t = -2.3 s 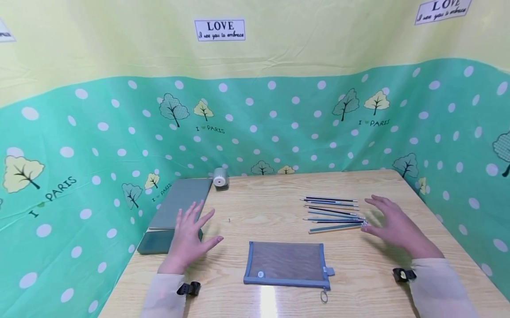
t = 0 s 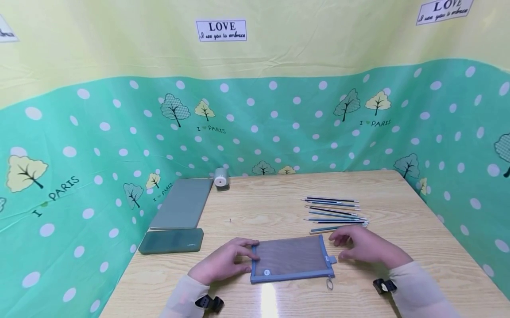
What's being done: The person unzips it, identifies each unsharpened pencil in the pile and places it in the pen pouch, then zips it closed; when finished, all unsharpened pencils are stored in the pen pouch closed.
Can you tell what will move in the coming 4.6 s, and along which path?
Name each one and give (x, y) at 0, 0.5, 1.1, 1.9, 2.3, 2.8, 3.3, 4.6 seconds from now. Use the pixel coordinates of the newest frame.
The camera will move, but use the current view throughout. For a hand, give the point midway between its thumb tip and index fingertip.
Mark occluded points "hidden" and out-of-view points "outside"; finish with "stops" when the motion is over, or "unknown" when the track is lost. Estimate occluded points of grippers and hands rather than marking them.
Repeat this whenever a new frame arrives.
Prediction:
blue mesh zipper pen pouch: (292, 259) (290, 255) (290, 252) (282, 248) (274, 241) (269, 224) (263, 217) (247, 219)
left hand: (252, 268) (251, 265) (251, 260) (246, 254) (237, 241) (223, 222) (243, 221) (270, 230)
right hand: (332, 252) (326, 258) (322, 256) (316, 244) (311, 236) (303, 224) (292, 220) (280, 228)

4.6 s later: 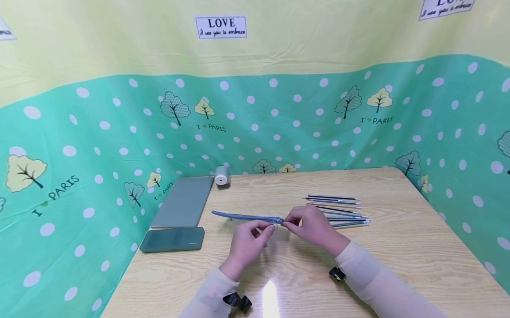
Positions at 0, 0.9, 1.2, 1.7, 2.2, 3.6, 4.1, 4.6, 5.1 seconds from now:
blue mesh zipper pen pouch: (248, 217) (255, 219) (261, 218) (264, 216) (266, 217) (265, 228) (266, 232) stops
left hand: (271, 229) (253, 226) (240, 224) (227, 223) (217, 224) (219, 247) (221, 255) (222, 259) (229, 249)
right hand: (281, 227) (289, 221) (294, 217) (299, 215) (303, 218) (302, 230) (303, 236) (304, 237) (305, 229)

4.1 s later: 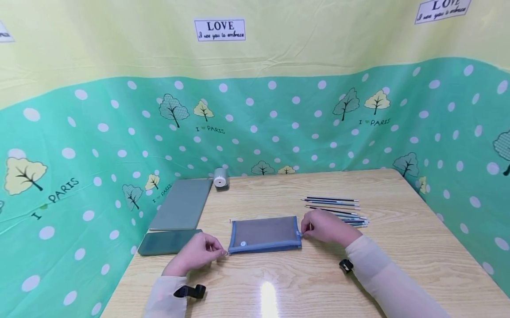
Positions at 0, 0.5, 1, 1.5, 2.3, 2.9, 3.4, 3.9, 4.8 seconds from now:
left hand: (220, 257) (221, 261) (228, 251) (234, 247) (239, 251) (238, 245) (236, 244) (235, 242) (234, 240)
right hand: (302, 237) (303, 239) (304, 230) (314, 215) (332, 202) (341, 196) (345, 196) (350, 200) (352, 200)

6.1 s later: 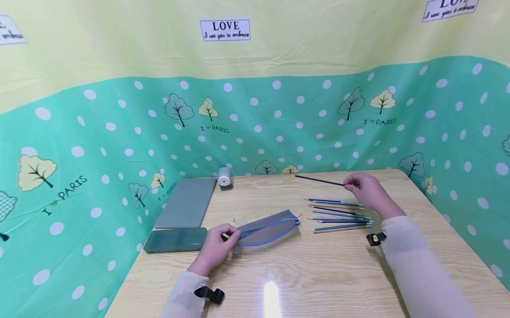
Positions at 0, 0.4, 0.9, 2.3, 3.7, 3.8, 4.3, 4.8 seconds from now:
dark unsharpened pencil: (324, 181) (320, 185) (310, 192) (277, 225) (268, 226) (268, 226) (269, 226) hidden
right hand: (344, 187) (342, 189) (332, 193) (300, 217) (289, 222) (289, 222) (294, 215) (305, 205)

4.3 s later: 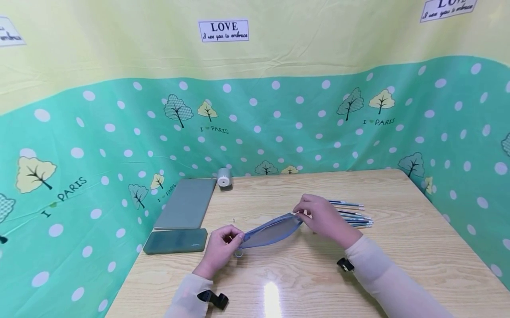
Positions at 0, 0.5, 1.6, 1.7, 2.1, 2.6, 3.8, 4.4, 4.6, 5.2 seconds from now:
light wooden unsharpened pencil: (345, 207) (345, 207) (345, 207) (345, 207) (345, 207) (345, 207) (345, 207) (339, 205) (339, 205) (335, 197)
right hand: (293, 216) (304, 206) (329, 186) (332, 184) (345, 183) (346, 189) (349, 203) (348, 209) (348, 210) (346, 202)

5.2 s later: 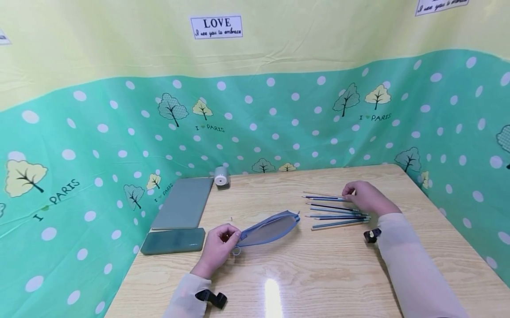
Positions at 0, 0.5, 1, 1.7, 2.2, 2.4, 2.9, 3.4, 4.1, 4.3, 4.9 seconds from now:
light wooden unsharpened pencil: (329, 195) (321, 190) (308, 195) (291, 209) (277, 220) (272, 224) (268, 230) stops
right hand: (343, 198) (337, 192) (325, 193) (307, 204) (294, 214) (289, 219) (279, 227) (273, 230) (274, 229) (275, 228) (280, 217)

